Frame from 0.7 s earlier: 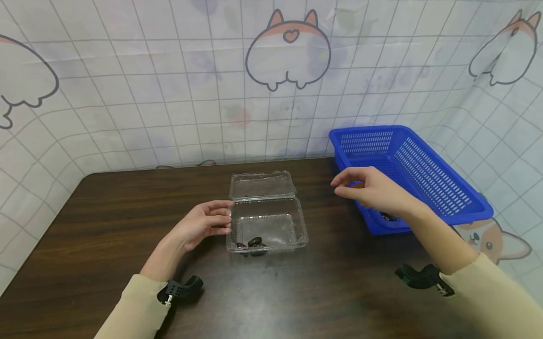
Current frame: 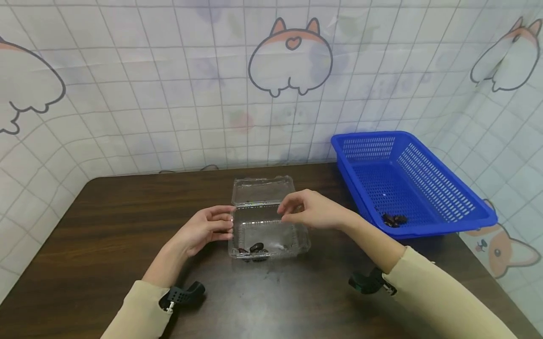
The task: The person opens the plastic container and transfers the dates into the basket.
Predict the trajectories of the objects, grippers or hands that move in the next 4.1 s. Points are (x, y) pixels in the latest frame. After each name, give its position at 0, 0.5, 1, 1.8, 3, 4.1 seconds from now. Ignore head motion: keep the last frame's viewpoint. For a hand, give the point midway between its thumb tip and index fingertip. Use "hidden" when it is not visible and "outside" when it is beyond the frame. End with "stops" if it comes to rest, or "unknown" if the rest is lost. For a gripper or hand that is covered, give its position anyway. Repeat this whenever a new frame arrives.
dark red date: (256, 247) (256, 247) (256, 247) (254, 246) (265, 230) (331, 202)
right hand: (280, 215) (264, 228) (256, 236) (255, 244) (265, 229) (328, 201)

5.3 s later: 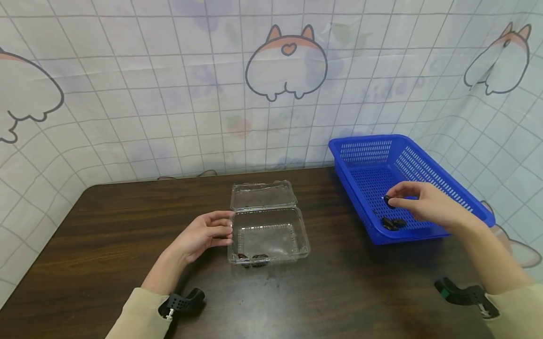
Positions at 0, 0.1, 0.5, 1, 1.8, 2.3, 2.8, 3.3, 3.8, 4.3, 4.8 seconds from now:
dark red date: (260, 259) (260, 259) (260, 259) (260, 259) (260, 259) (260, 259) (260, 259) (260, 258) (260, 255) (266, 241) (292, 224)
right hand: (382, 198) (383, 200) (372, 197) (331, 197) (283, 220) (268, 233) (259, 248) (259, 252) (261, 251) (264, 238) (288, 220)

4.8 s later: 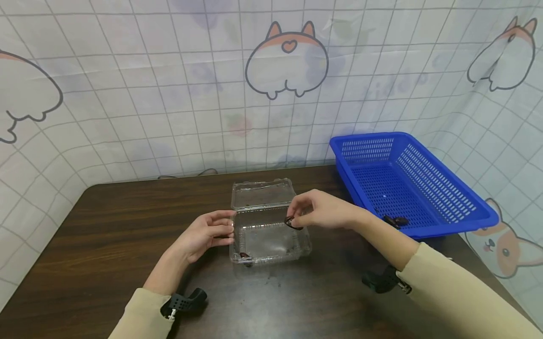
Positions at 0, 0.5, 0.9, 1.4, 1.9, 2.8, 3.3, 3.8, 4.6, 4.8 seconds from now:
dark red date: (293, 223) (323, 208) (349, 199) (369, 196) (382, 197) (386, 219) stops
right hand: (289, 219) (318, 204) (343, 197) (364, 193) (377, 193) (368, 194) (331, 198) (302, 213) (266, 235) (261, 240)

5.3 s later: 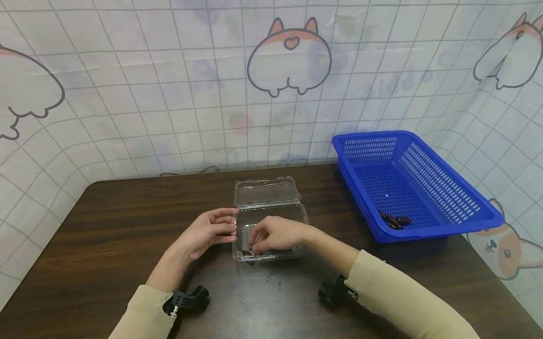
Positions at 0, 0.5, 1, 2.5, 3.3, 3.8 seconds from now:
dark red date: (248, 255) (247, 253) (247, 251) (276, 222) (314, 202) (347, 196)
right hand: (252, 245) (248, 249) (247, 251) (275, 220) (311, 202) (343, 197)

